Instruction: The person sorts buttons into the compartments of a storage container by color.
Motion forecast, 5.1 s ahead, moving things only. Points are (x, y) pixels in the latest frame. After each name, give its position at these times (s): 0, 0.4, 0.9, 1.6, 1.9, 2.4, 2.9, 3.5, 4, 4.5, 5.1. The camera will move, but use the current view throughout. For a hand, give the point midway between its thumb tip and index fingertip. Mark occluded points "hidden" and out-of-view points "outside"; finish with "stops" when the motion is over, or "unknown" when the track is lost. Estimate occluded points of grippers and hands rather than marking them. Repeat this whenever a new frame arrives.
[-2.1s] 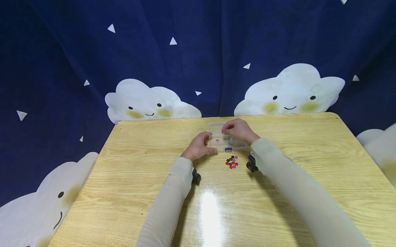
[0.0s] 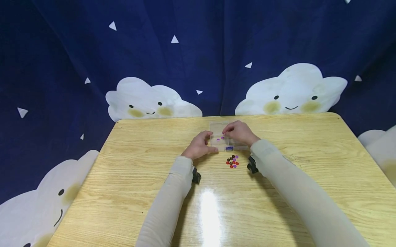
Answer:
right hand: (226, 134) (227, 132) (234, 134) (237, 148) (237, 152) (239, 160) (238, 162) (238, 164) stops

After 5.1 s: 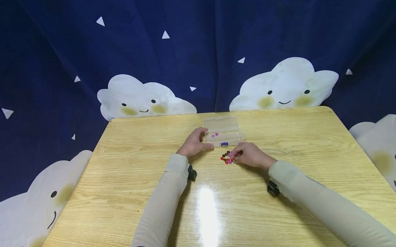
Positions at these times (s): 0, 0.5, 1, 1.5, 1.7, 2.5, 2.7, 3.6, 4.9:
red button: (232, 159) (232, 159) (235, 157) (240, 149) (241, 146) (248, 132) (246, 128) (235, 128) (215, 134)
right hand: (234, 161) (234, 160) (236, 156) (242, 149) (244, 147) (249, 132) (248, 128) (237, 128) (217, 135)

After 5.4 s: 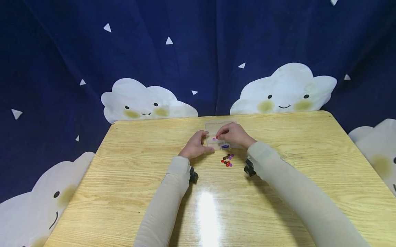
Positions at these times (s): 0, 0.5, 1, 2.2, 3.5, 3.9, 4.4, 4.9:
right hand: (219, 138) (220, 139) (220, 138) (220, 139) (228, 144) (229, 148) (230, 151) (230, 158)

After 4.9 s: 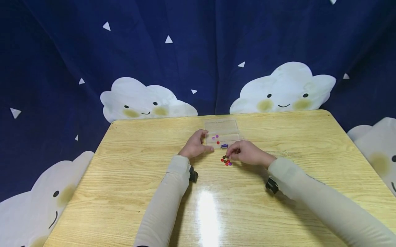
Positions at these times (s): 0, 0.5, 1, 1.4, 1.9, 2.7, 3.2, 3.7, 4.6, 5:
red button: (228, 161) (228, 161) (227, 161) (227, 161) (228, 161) (228, 159) (227, 152) (228, 145) (231, 135) (230, 134)
right hand: (230, 157) (230, 160) (230, 160) (229, 161) (232, 162) (230, 159) (230, 152) (230, 145) (233, 136) (233, 135)

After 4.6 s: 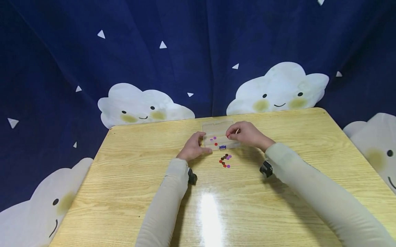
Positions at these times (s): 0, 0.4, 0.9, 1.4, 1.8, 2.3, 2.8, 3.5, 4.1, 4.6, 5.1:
red button: (228, 137) (227, 135) (220, 136) (214, 137) (214, 139) (214, 140) (214, 140) (214, 146) stops
right hand: (230, 137) (230, 136) (222, 136) (216, 137) (216, 139) (217, 140) (216, 140) (220, 140) (221, 149) (224, 158) (226, 164)

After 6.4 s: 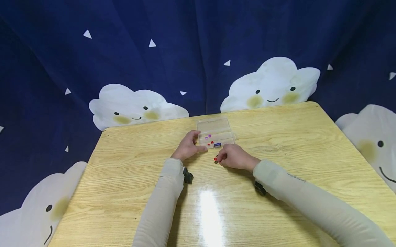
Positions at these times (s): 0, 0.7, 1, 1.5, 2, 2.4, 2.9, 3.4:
red button: (219, 162) (220, 163) (220, 162) (220, 163) (220, 163) (219, 161) (214, 151) (213, 145)
right hand: (221, 163) (222, 163) (223, 163) (225, 163) (223, 164) (221, 161) (216, 150) (215, 145)

